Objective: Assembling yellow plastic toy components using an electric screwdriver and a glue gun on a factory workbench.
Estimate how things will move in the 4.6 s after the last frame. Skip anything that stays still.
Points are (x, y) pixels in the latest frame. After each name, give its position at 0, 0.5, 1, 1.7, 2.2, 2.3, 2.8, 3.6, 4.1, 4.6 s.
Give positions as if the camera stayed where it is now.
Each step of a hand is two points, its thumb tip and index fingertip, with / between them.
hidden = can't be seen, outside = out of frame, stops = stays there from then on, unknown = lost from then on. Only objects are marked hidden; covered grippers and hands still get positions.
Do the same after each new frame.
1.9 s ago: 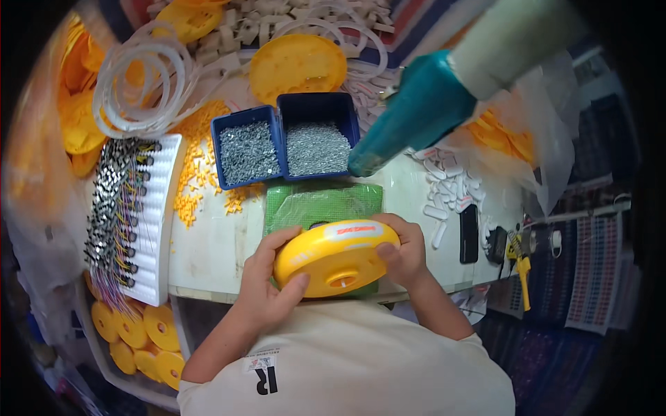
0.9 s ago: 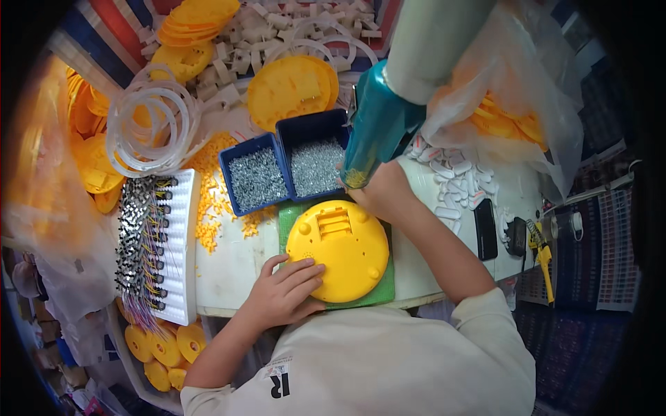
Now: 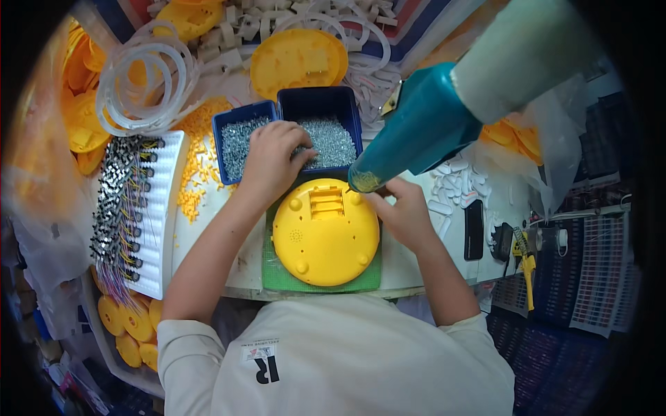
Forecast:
left hand: (311, 154)/(306, 147) (290, 217)/(292, 209) (297, 256)/(298, 250) (306, 155)/(304, 147) (301, 162)/(298, 156) (292, 168)/(294, 162) (289, 185)/(288, 181) (291, 158)/(298, 143) (299, 153)/(298, 147) (261, 198)/(262, 190)
right hand: (366, 195)/(366, 187) (354, 228)/(355, 221) (347, 166)/(350, 159) (354, 161)/(352, 154) (356, 192)/(354, 189) (359, 193)/(356, 187) (346, 145)/(343, 140) (378, 226)/(378, 224) (384, 201)/(384, 196) (339, 145)/(335, 139)

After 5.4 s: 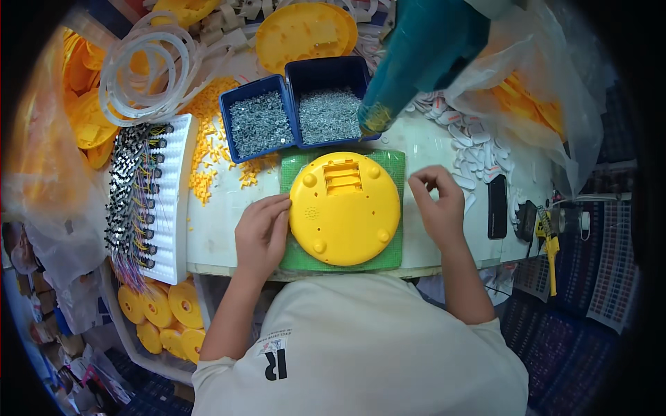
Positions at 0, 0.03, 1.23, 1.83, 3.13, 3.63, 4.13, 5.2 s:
teal electric screwdriver: (425, 52) (425, 52) (425, 52) (425, 52) (444, 187) (449, 195) (439, 236) (407, 174)
left hand: (284, 210)/(286, 202) (282, 211)/(285, 201) (317, 152)/(319, 143) (327, 265)/(320, 260) (332, 191)/(317, 155) (336, 194)/(320, 157) (340, 190)/(321, 153) (322, 212)/(294, 180)
right hand: (412, 182)/(415, 182) (413, 188)/(417, 187) (379, 255)/(385, 250) (432, 128)/(403, 79) (459, 191)/(380, 160) (452, 204)/(374, 178) (367, 234)/(315, 217) (339, 196)/(263, 190)

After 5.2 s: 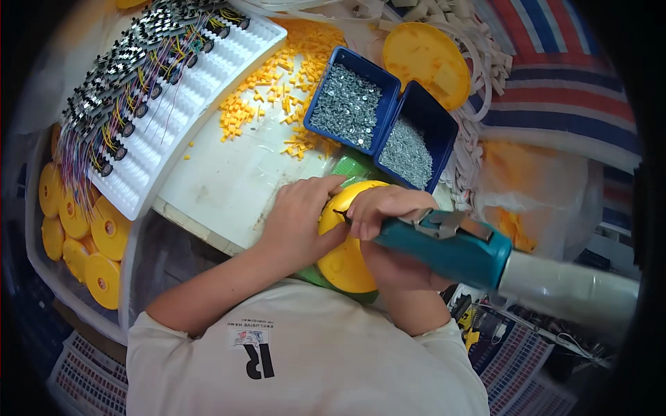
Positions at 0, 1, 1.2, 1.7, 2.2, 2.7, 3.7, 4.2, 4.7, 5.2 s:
round yellow toy housing: (359, 237) (361, 238) (360, 239) (360, 242) (355, 242) (352, 227) (355, 223) (357, 223) (365, 229) (366, 233)
teal electric screwdriver: (442, 244) (466, 206) (467, 204) (496, 241) (474, 231) (475, 294) (445, 331) (435, 325) (413, 327) (423, 333)
left hand: (344, 226)/(343, 181) (371, 204)/(381, 175) (370, 205)/(377, 178) (405, 230)/(408, 198) (401, 232)/(401, 198) (389, 265)/(398, 243) (353, 278)/(382, 249) (354, 280)/(382, 252) (314, 268)/(353, 238) (320, 272)/(350, 241)
right hand: (465, 271)/(379, 205) (481, 229)/(422, 172) (479, 230)/(421, 173) (510, 262)/(483, 199) (488, 253)/(450, 200) (479, 309)/(462, 257) (452, 342)/(425, 292) (443, 341)/(408, 285) (404, 334)/(358, 278) (368, 322)/(364, 297)

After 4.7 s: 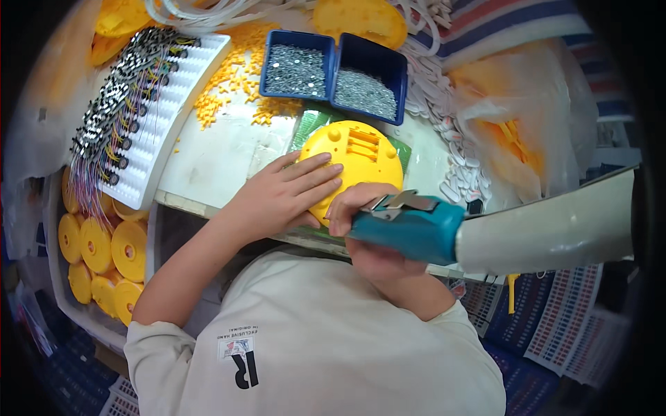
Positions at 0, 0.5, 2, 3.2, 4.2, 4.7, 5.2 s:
round yellow toy housing: (351, 174) (353, 176) (347, 183) (365, 151) (336, 220) (344, 196) (294, 202)
teal electric screwdriver: (408, 227) (415, 222) (380, 106) (497, 75) stops
left hand: (313, 225)/(338, 181) (318, 225)/(335, 184) (314, 215)/(324, 193) (360, 159)/(377, 124) (313, 253)/(339, 250) (331, 208)/(345, 165) (284, 139)/(294, 137)
right hand: (397, 233)/(338, 198) (355, 232)/(343, 209) (424, 120)/(330, 93) (418, 168)/(415, 138) (375, 195)/(370, 179) (414, 215)/(405, 167) (333, 148)/(314, 145)

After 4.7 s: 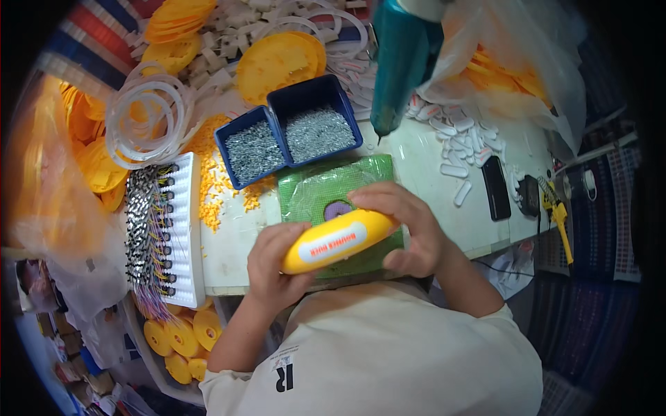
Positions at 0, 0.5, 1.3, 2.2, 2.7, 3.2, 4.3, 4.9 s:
round yellow toy housing: (335, 240) (315, 252) (187, 330) (180, 335) stops
round yellow base plate: hidden hidden hidden hidden hidden (112, 160) (354, 240) (354, 237)
left hand: (320, 261)/(304, 230) (270, 216)/(282, 205) (185, 363)/(183, 348) (173, 339)/(170, 342) (141, 214)/(136, 202) (118, 171)/(111, 180) (306, 290)/(292, 276) (232, 125)/(224, 110)
right hand: (378, 246)/(358, 201) (314, 200)/(302, 202) (295, 237)/(292, 236) (301, 236)/(299, 236) (293, 252)/(292, 250) (296, 254)/(295, 251) (373, 195)/(366, 189) (382, 219)/(381, 196)

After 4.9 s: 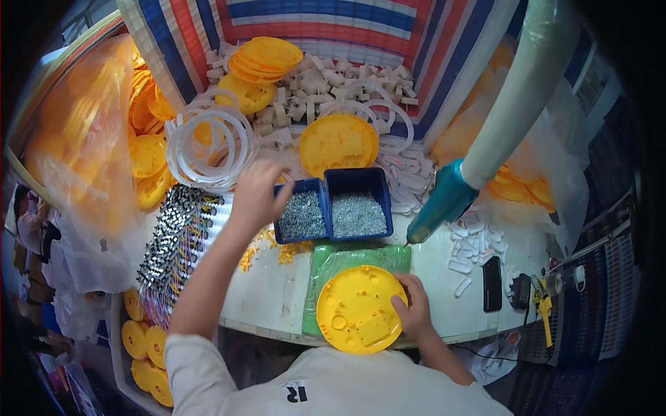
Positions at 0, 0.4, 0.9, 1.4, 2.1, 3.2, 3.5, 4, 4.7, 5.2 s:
small white gearbox: hidden hidden hidden (311, 222) (352, 311) (354, 299) stops
left hand: (288, 186)/(285, 171) (291, 141)/(287, 137) (283, 139)/(277, 127) (285, 206)/(308, 199) (350, 317)/(341, 322) (341, 316)/(354, 286) (341, 312)/(361, 289) (347, 220)/(345, 212) (339, 253)/(338, 248) (341, 292)/(337, 287)
right hand: (392, 298)/(395, 279) (391, 304)/(391, 289) (389, 301)/(388, 290) (389, 300)/(392, 287) (365, 320)/(365, 313) (404, 280)/(399, 270) (384, 229)/(384, 221) (372, 219)/(374, 215) (360, 288)/(362, 284) (384, 271)/(381, 263)

